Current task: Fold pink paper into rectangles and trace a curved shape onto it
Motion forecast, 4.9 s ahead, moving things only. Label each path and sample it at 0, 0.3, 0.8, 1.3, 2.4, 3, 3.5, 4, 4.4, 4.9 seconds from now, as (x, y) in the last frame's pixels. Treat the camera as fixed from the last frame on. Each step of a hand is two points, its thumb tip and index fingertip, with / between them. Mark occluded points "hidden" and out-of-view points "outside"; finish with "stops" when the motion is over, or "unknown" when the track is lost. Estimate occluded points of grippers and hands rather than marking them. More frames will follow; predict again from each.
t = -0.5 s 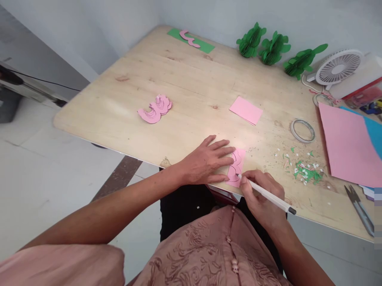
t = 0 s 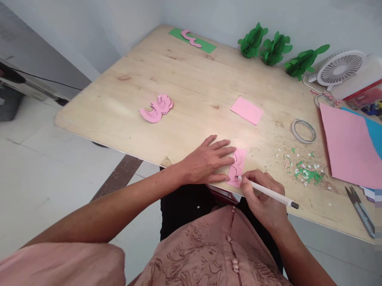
white pen: (268, 192) (268, 191) (267, 189) (263, 187) (268, 185) (269, 181) (270, 179) (282, 188) (259, 205) (252, 208)
left hand: (228, 178)/(230, 167) (228, 179)/(230, 167) (229, 178)/(230, 167) (229, 178)/(229, 168) (228, 178)/(230, 167) (228, 178)/(230, 167) (228, 178)/(230, 166) (229, 178)/(230, 166) (229, 179)/(230, 168) (230, 185)/(236, 173)
right hand: (245, 179)/(243, 182) (245, 179)/(242, 182) (243, 179)/(240, 182) (240, 178)/(236, 180) (245, 179)/(242, 181) (246, 177)/(243, 180) (246, 175)/(245, 178) (255, 172)/(252, 171) (248, 186)/(242, 173) (247, 188)/(240, 175)

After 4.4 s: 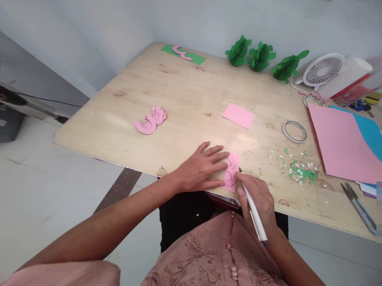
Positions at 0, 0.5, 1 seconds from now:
white pen: (253, 208) (248, 211) (247, 214)
left hand: (224, 184)/(225, 172) (225, 189)/(230, 177) (226, 194)/(232, 187)

